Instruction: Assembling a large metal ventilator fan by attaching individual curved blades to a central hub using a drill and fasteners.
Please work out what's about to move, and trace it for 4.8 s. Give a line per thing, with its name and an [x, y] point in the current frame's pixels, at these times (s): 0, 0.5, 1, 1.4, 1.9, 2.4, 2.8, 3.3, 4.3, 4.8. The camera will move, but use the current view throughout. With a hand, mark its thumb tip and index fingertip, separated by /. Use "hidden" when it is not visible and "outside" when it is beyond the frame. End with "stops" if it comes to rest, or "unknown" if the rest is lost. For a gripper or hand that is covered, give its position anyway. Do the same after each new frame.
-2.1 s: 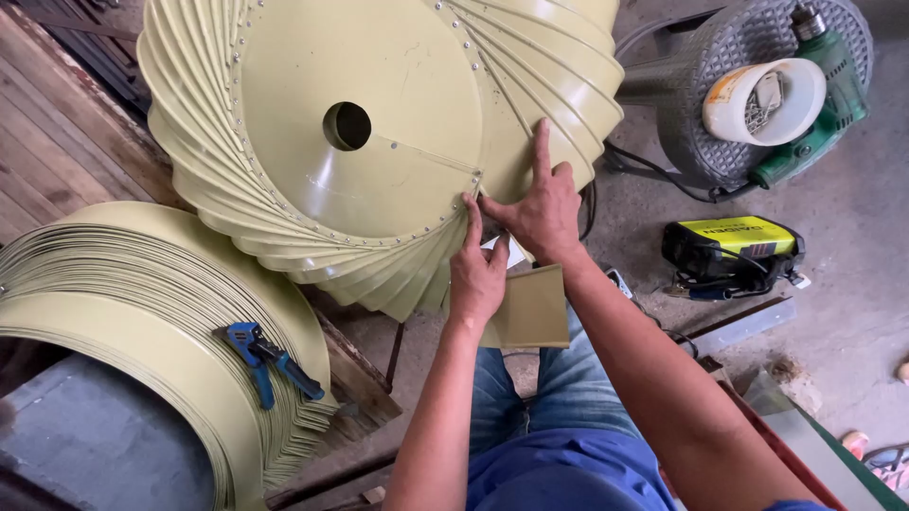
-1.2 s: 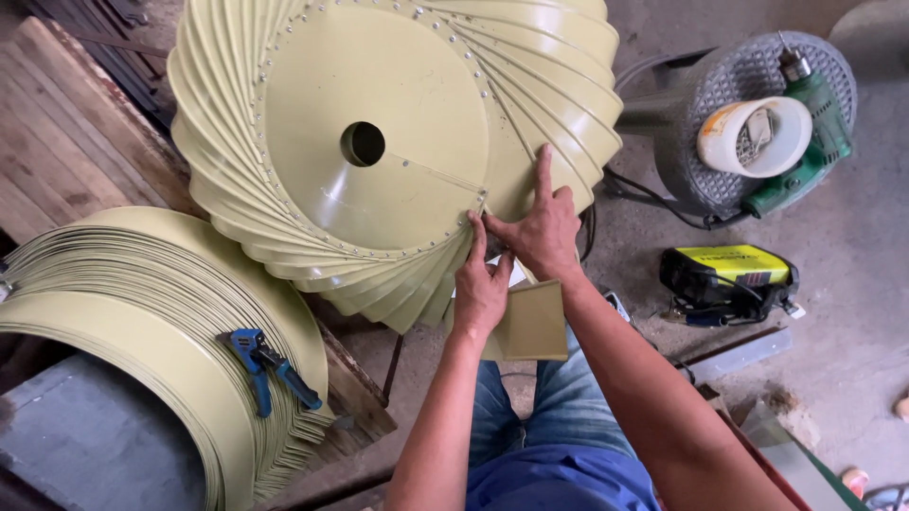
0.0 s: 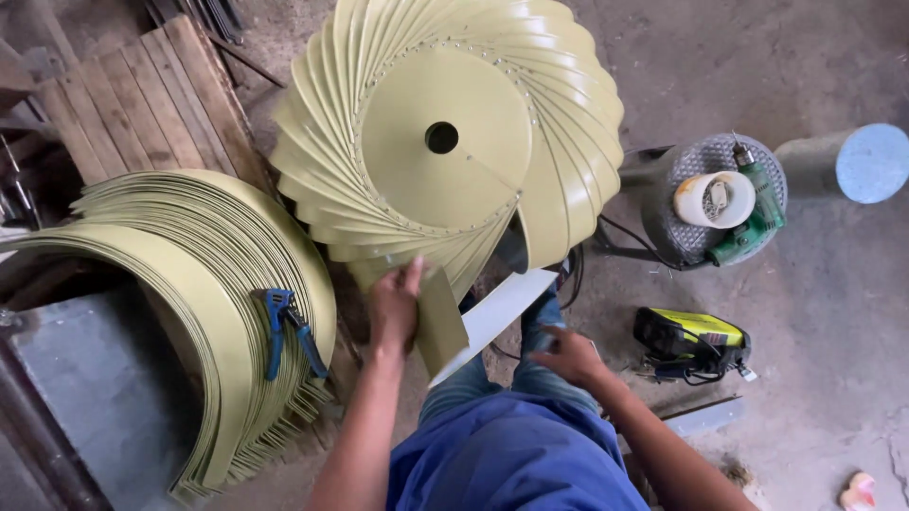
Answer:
curved pale yellow metal blade: [446, 338] [393, 319] [376, 295] [369, 303] [379, 337] [386, 362] [402, 366] [362, 364] [220, 228] [231, 260]
left hand: [417, 258]/[427, 264] [342, 243]/[367, 255] [348, 323]/[374, 337] [342, 329]/[350, 371] [370, 363]/[386, 386] [380, 388]/[379, 395] [385, 383]/[396, 398] [329, 368]/[353, 396] [237, 241]/[228, 249] [257, 281]/[209, 283]
right hand: [530, 360]/[543, 328] [405, 396]/[417, 394] [403, 326]/[411, 349] [525, 324]/[530, 320] [714, 343]/[711, 348] [684, 308]/[677, 313] [688, 331]/[680, 336] [694, 321]/[685, 323] [655, 356]/[651, 359] [648, 351]/[646, 354]

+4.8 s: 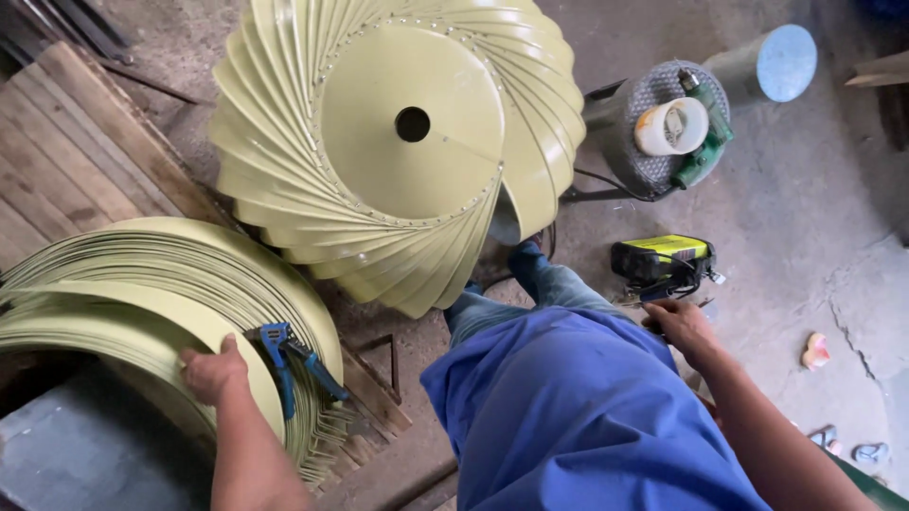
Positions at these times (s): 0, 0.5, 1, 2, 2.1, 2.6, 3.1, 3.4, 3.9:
curved pale yellow metal blade: [192, 319] [220, 345] [257, 298] stops
green electric drill: [713, 125] [713, 125] [713, 125] [713, 125] [713, 125] [713, 125] [732, 127] [724, 124] [817, 145]
left hand: [232, 337]/[176, 353] [258, 346]/[222, 368] [499, 190]/[494, 192] [505, 165]/[502, 167] [501, 171]/[501, 173] [524, 194]/[517, 197] [535, 233]/[527, 243] [550, 246]/[534, 252] [544, 165]/[547, 127]
right hand: [649, 305]/[645, 308] [649, 238]/[642, 242] [572, 158]/[579, 141] [567, 138]/[566, 141] [571, 145]/[577, 135] [735, 161]/[742, 164] [736, 147]/[732, 140] [747, 127]/[731, 137] [838, 162]/[812, 153]

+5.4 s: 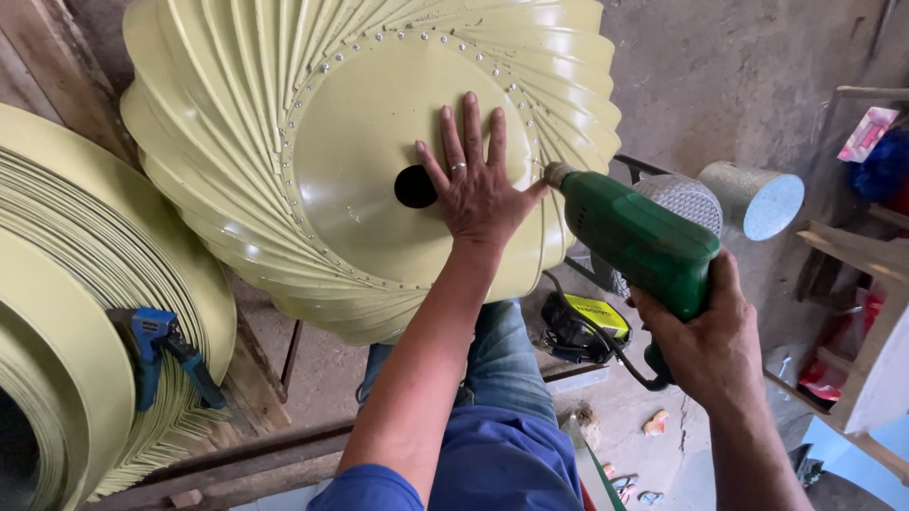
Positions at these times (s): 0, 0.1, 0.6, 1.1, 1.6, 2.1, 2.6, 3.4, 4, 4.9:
green electric drill: [646, 244] [642, 245] [623, 252] [626, 226] [617, 213] [615, 190] [583, 198] [565, 219] [546, 266] [639, 334]
left hand: [555, 181]/[494, 109] [555, 179]/[494, 107] [530, 194]/[506, 119] [530, 194]/[506, 120] [528, 194]/[506, 122] [529, 196]/[509, 122] [529, 195]/[509, 123] [527, 195]/[507, 120] [526, 198]/[506, 121] [525, 180]/[510, 125]
right hand: [639, 290]/[684, 244] [640, 290]/[686, 240] [636, 286]/[682, 221] [645, 274]/[687, 207] [639, 276]/[674, 198] [638, 271]/[671, 194] [634, 279]/[658, 206] [625, 278]/[645, 205] [623, 286]/[651, 208] [653, 335]/[699, 277]

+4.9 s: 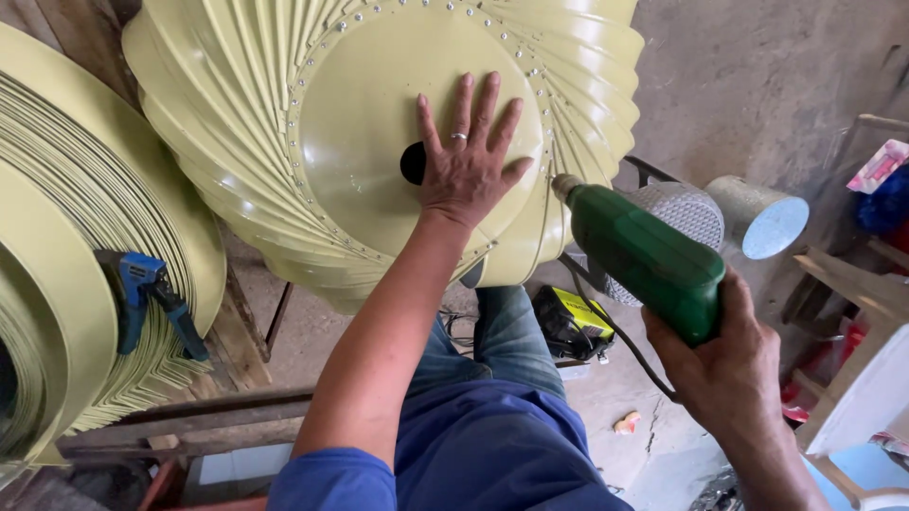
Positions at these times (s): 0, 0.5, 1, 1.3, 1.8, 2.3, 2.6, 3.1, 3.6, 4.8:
green electric drill: [650, 260] [640, 255] [637, 251] [625, 247] [602, 251] [601, 239] [591, 235] [661, 251] [656, 197] [657, 199]
right hand: [653, 316]/[704, 259] [642, 310]/[693, 250] [640, 304]/[690, 245] [635, 303]/[675, 228] [622, 313]/[645, 230] [616, 299]/[642, 223] [607, 300]/[631, 219] [667, 313]/[736, 226] [657, 252]/[715, 184] [650, 252]/[706, 206]

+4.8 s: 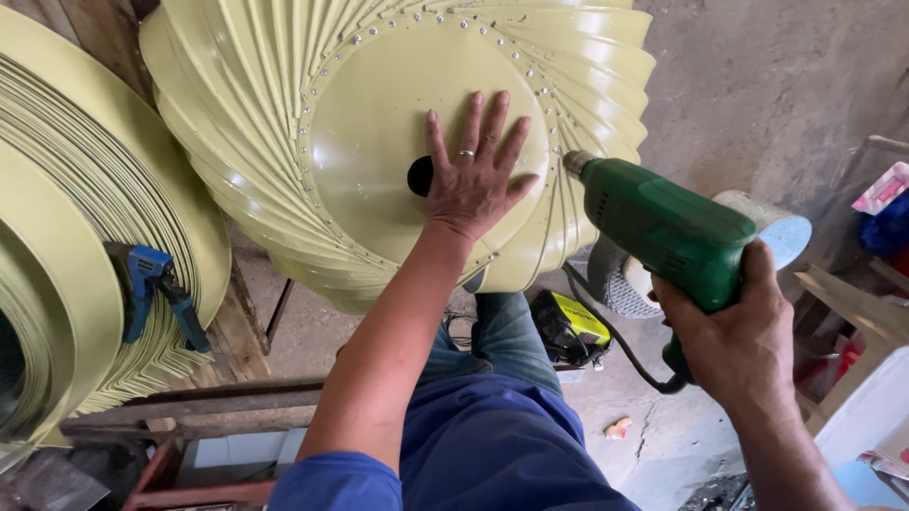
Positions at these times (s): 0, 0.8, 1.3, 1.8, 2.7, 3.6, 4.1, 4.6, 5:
green electric drill: [670, 230] [672, 225] [667, 208] [633, 219] [616, 205] [804, 327] [754, 275] [730, 281] [733, 276]
left hand: [536, 176]/[526, 116] [537, 175]/[526, 116] [535, 176]/[522, 116] [533, 175]/[523, 117] [533, 176]/[519, 118] [564, 194]/[541, 129] [553, 187]/[536, 129] [561, 177]/[539, 118] [570, 292]/[546, 311]
right hand: [661, 284]/[720, 239] [664, 279]/[724, 231] [670, 259]/[730, 201] [641, 270]/[686, 194] [633, 259]/[674, 179] [830, 364]/[811, 349] [789, 304]/[755, 293] [735, 309]/[729, 317] [608, 282]/[610, 269]

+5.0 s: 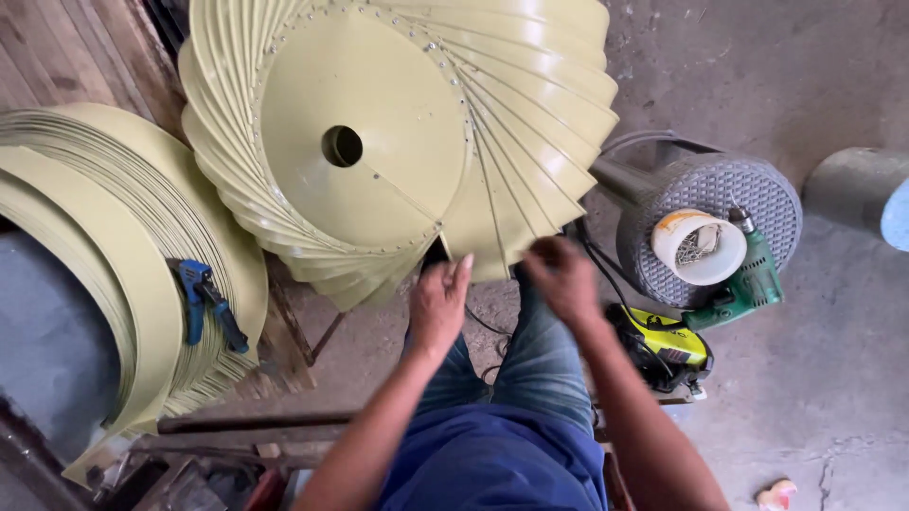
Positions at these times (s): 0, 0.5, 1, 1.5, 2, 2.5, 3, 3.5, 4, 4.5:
curved pale yellow metal blade: [474, 248] [479, 263] [482, 259] [464, 298] [480, 307] [486, 301] [485, 306] [487, 312] [488, 302] [489, 293]
left hand: [468, 261]/[459, 284] [445, 236]/[448, 232] [456, 263]/[441, 273] [430, 281]/[434, 283] [436, 240]/[429, 220] [441, 220]/[452, 219] [435, 218]/[444, 213] [443, 223]/[453, 236] [448, 213]/[457, 216] [449, 206]/[457, 200]
right hand: [526, 256]/[535, 245] [481, 232]/[490, 242] [480, 243]/[485, 244] [494, 329]/[493, 326] [492, 220]/[487, 173] [486, 183]/[457, 129] [486, 184]/[457, 133] [478, 175]/[457, 127] [481, 194]/[458, 151] [477, 209]/[448, 166]

